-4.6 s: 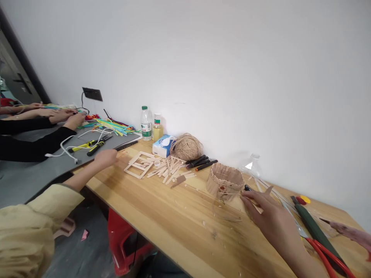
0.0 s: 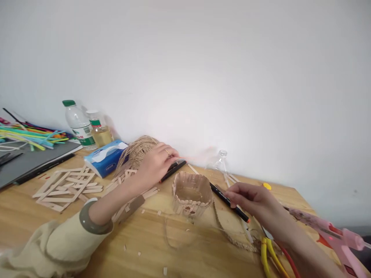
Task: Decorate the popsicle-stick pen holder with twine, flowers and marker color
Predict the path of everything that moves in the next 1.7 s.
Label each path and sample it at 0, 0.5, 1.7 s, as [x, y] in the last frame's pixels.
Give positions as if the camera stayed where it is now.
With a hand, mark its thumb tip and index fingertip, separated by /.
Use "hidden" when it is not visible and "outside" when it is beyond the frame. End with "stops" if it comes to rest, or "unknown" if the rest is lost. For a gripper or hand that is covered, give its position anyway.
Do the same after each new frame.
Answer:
thin orange strip: hidden [215, 186] [192, 191]
left hand: [180, 157]/[180, 162] [196, 192]/[197, 195] [201, 199]/[201, 202]
right hand: [224, 191]/[227, 203] [226, 181]/[220, 182] [214, 197]/[211, 201]

